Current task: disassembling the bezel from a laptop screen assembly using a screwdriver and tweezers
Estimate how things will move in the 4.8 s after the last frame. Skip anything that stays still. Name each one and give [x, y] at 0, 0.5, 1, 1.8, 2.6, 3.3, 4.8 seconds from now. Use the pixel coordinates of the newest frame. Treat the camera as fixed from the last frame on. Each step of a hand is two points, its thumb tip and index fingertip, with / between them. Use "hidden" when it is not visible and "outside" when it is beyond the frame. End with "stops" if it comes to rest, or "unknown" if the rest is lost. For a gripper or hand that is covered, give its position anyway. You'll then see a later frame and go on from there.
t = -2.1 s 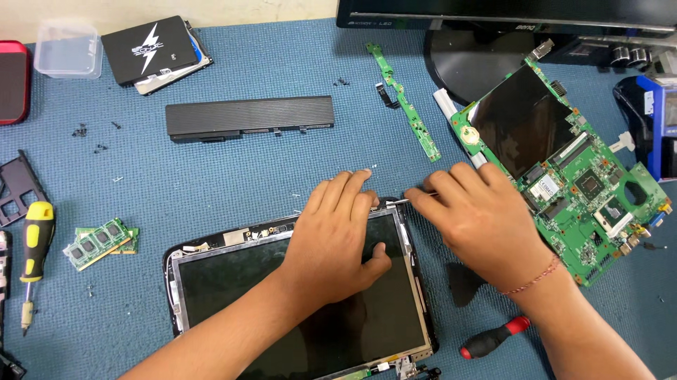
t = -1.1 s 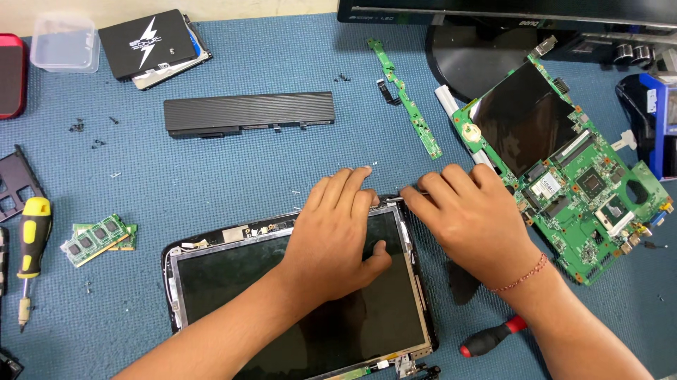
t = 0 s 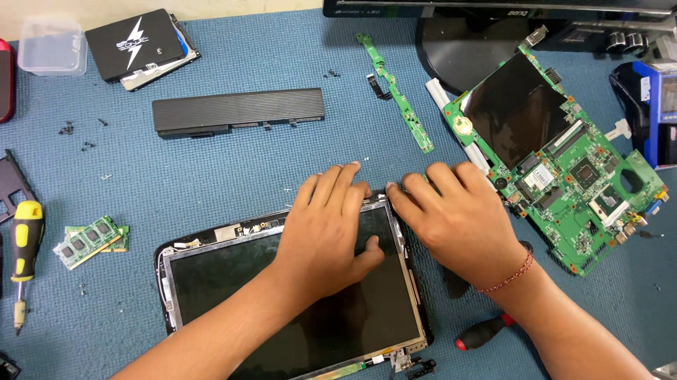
metal tweezers: [404, 190] [415, 190] [424, 178] [417, 177] [409, 166] [440, 179] [429, 219]
laptop screen assembly: [294, 297] [293, 296] [294, 299] [294, 298] [303, 310] [300, 340] [301, 317]
left hand: [374, 241]/[365, 193] [372, 242]/[369, 198] [372, 240]/[373, 196] [376, 242]/[369, 191] [351, 309]/[342, 236] [216, 317]/[210, 277] [170, 242]/[171, 241]
right hand: [399, 198]/[395, 188] [406, 198]/[397, 187] [427, 185]/[421, 173] [401, 194]/[406, 184] [387, 195]/[406, 190] [420, 208]/[417, 191] [447, 247]/[441, 215]

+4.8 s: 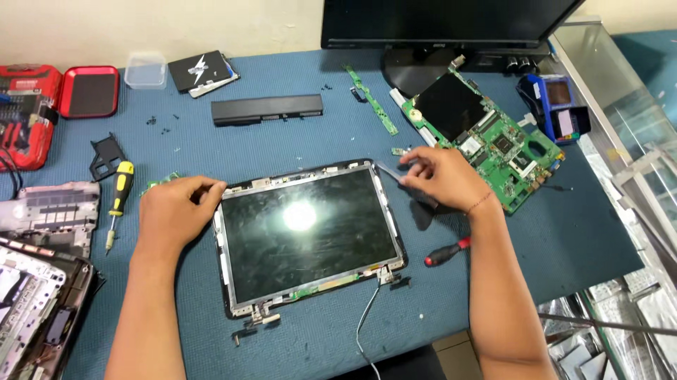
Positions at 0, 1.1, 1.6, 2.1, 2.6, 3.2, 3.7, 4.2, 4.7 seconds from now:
metal tweezers: [396, 175] [404, 186] stops
red and black screwdriver: [457, 248] [454, 252] [509, 270] [420, 246] [356, 237] [377, 235] [363, 242] [362, 244] [362, 238]
left hand: [218, 188]/[219, 188] [205, 185]/[217, 180] [194, 187]/[203, 180] [289, 216]/[292, 205] [293, 228]/[292, 229] [280, 204]/[285, 197] [281, 206]/[289, 199] [280, 205]/[290, 200] [273, 216]/[285, 188]
right hand: [405, 182]/[400, 164] [477, 258]/[459, 246] [503, 261]/[514, 259] [408, 249]/[418, 250] [338, 243]/[347, 245] [363, 241]/[375, 239] [349, 250]/[362, 245] [346, 253]/[360, 247] [340, 240]/[350, 245]

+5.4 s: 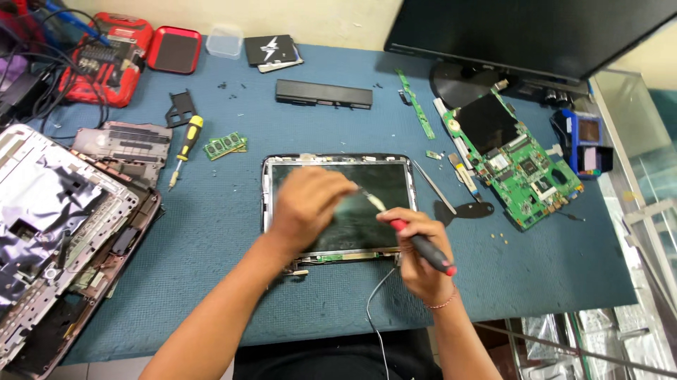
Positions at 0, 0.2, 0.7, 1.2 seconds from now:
red and black screwdriver: [408, 232] [458, 231] [531, 242] [567, 250]
left hand: [344, 186]/[353, 184] [297, 158]/[302, 154] [300, 174]/[299, 174] [392, 203]/[386, 201]
right hand: [399, 227]/[402, 234] [446, 231]/[457, 230] [523, 239]/[538, 239] [572, 251]/[571, 249]

